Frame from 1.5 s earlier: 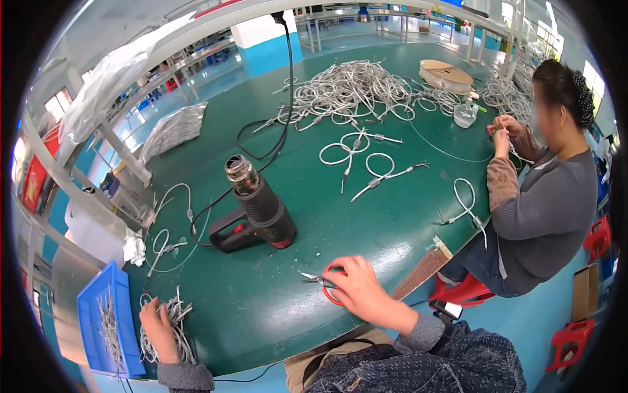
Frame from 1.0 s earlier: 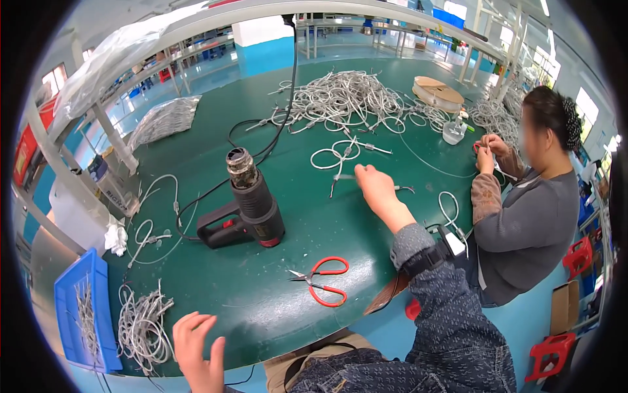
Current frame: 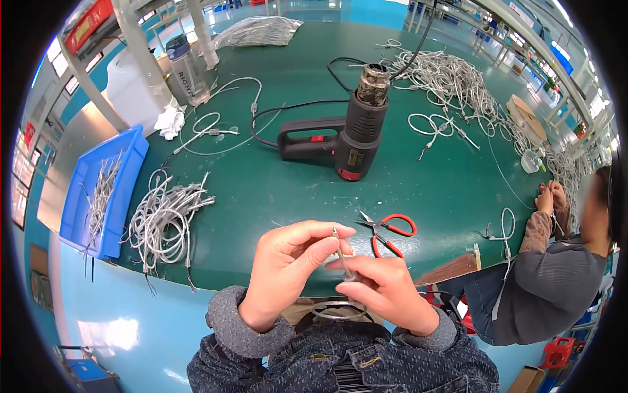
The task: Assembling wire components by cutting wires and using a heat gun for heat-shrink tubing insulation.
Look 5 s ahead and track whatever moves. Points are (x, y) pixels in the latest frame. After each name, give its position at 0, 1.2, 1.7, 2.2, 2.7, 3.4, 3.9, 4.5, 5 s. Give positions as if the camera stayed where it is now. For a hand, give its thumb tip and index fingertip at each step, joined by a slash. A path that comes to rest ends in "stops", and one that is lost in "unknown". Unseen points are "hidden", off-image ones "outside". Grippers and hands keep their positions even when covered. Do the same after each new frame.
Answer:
looped silver cable with connectors: (345, 300) (359, 330) (368, 329) (364, 336) (357, 345) (365, 338) (380, 331) (377, 326) (376, 327)
left hand: (336, 244)/(347, 233) (340, 263)/(326, 246) (343, 263)/(335, 250) (342, 275)/(334, 266) (336, 290)/(331, 279) (336, 283)/(341, 270) (334, 281)/(340, 270) (332, 273)/(336, 265) (340, 271)/(328, 265)
right hand: (341, 287)/(333, 264) (345, 274)/(339, 279) (351, 270)/(339, 269) (344, 277)/(337, 281) (337, 289)/(333, 294) (345, 281)/(338, 291) (353, 273)/(345, 295) (354, 274)/(342, 291) (352, 279)/(340, 295)

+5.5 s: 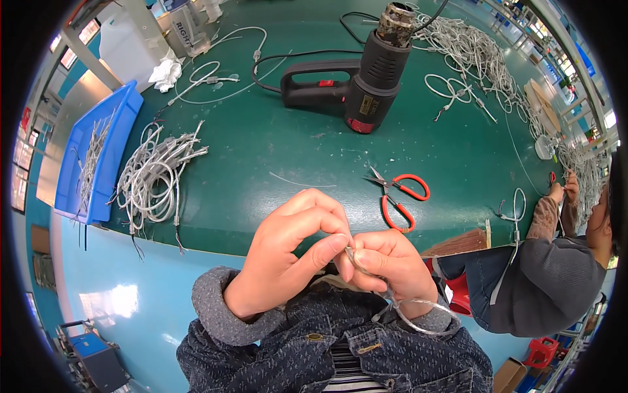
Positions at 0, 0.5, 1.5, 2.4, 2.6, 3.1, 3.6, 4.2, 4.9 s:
looped silver cable with connectors: (397, 304) (403, 302) (392, 294) (393, 295) (400, 304) (353, 274) (350, 270) (353, 272) (330, 260)
left hand: (345, 241)/(339, 240) (332, 260)/(339, 250) (328, 250)/(330, 246) (329, 262)/(329, 260) (328, 264)/(328, 262) (325, 271)/(326, 276) (330, 274)/(320, 282) (342, 270)/(331, 292) (353, 251)/(350, 211)
right hand: (356, 247)/(344, 277) (359, 249)/(349, 278) (345, 259)/(337, 260) (349, 266)/(348, 261) (349, 271)/(351, 263) (346, 283)/(353, 268) (348, 280)/(359, 261) (344, 279)/(355, 264) (352, 236)/(351, 230)

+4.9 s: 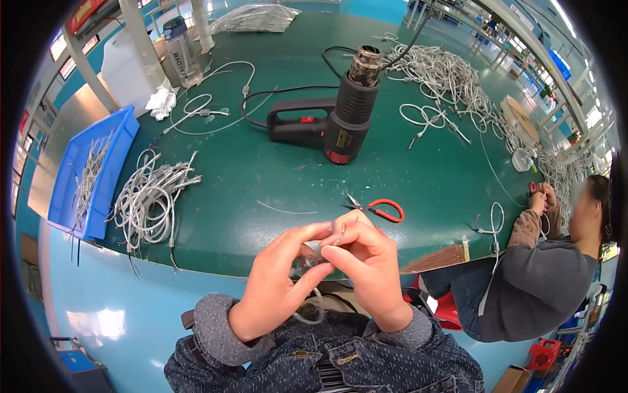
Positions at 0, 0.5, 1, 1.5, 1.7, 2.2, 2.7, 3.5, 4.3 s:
red-handled scissors: (373, 210) (369, 216) (350, 248) (340, 256) (339, 251) (355, 267) (352, 272) stops
looped silver cable with connectors: (310, 273) (249, 263) (252, 271) (258, 275) (257, 274) (252, 281) stops
left hand: (330, 265)/(326, 230) (280, 234)/(284, 223) (290, 265)/(290, 267) (298, 275)/(295, 272) (297, 278)/(300, 268) (289, 289)/(297, 285) (290, 292)/(296, 287) stops
right hand: (329, 252)/(327, 247) (383, 230)/(377, 204) (327, 264)/(335, 229) (317, 271)/(322, 240) (318, 272)/(317, 237) (367, 270)/(344, 254) (359, 281)/(334, 261) stops

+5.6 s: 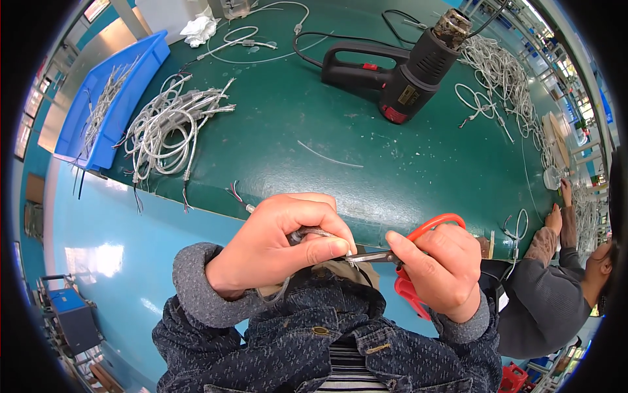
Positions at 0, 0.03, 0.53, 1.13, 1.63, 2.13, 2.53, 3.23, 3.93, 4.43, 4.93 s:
looped silver cable with connectors: (294, 239) (294, 239) (293, 239) (295, 238) (298, 237) (299, 237) (295, 237) (297, 236) (294, 254) (294, 257) (294, 249)
left hand: (344, 253)/(345, 250) (345, 254)/(346, 251) (344, 261)/(343, 257) (344, 261)/(345, 255) (351, 248)/(344, 251) (349, 254)/(347, 253) (346, 259)/(346, 253) (346, 248)/(334, 245) (357, 237)/(338, 251) (356, 231)/(332, 253) (357, 240)/(346, 248)

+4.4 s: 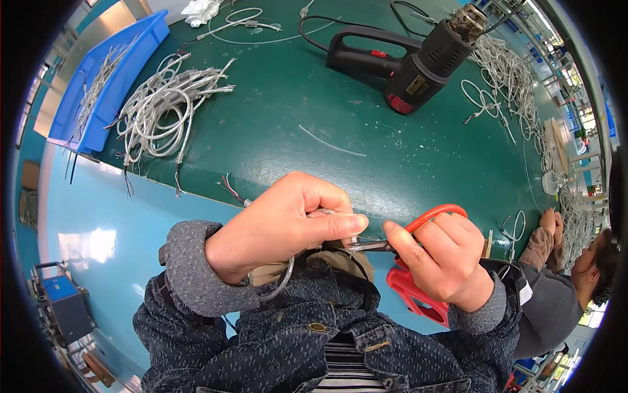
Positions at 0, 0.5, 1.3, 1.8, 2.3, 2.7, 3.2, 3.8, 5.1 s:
red-handled scissors: (400, 244) (411, 242) (400, 241) (398, 244) (391, 242) (393, 240) (416, 226) (413, 220) (381, 202)
looped silver cable with connectors: (293, 251) (294, 242) (294, 246) (293, 245) (288, 245) (287, 244) (302, 219) stops
left hand: (361, 225)/(333, 247) (362, 235)/(349, 243) (355, 227)/(338, 242) (356, 226)/(343, 243) (349, 222)/(338, 237) (346, 221)/(336, 236) (350, 225)/(350, 219) (350, 227)/(349, 218) (347, 220)/(339, 214)
right hand: (410, 248)/(394, 224) (408, 250)/(398, 223) (404, 246)/(391, 220) (405, 247)/(392, 222) (398, 247)/(386, 223) (399, 242)/(387, 220) (371, 256)/(388, 203) (371, 225)/(402, 189) (368, 205)/(363, 174)

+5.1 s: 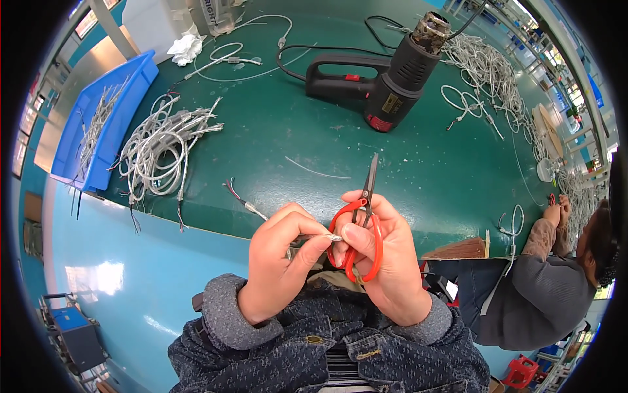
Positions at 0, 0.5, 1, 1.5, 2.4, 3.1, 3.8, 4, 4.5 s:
red-handled scissors: (362, 220) (400, 227) (395, 242) (395, 241) (397, 241) (409, 269) (406, 271) stops
looped silver cable with connectors: (294, 243) (289, 252) (286, 256) (288, 256) (292, 257) (308, 266) (314, 268) (312, 266) (311, 262)
left hand: (333, 240)/(326, 235) (333, 262)/(339, 256) (330, 269)/(333, 259) unknown
right hand: (348, 224)/(344, 196) (393, 231)/(383, 203) (398, 247)/(378, 228) (400, 251)/(378, 225) (399, 247)/(378, 226) (409, 273)/(388, 259) (406, 278)/(392, 256) stops

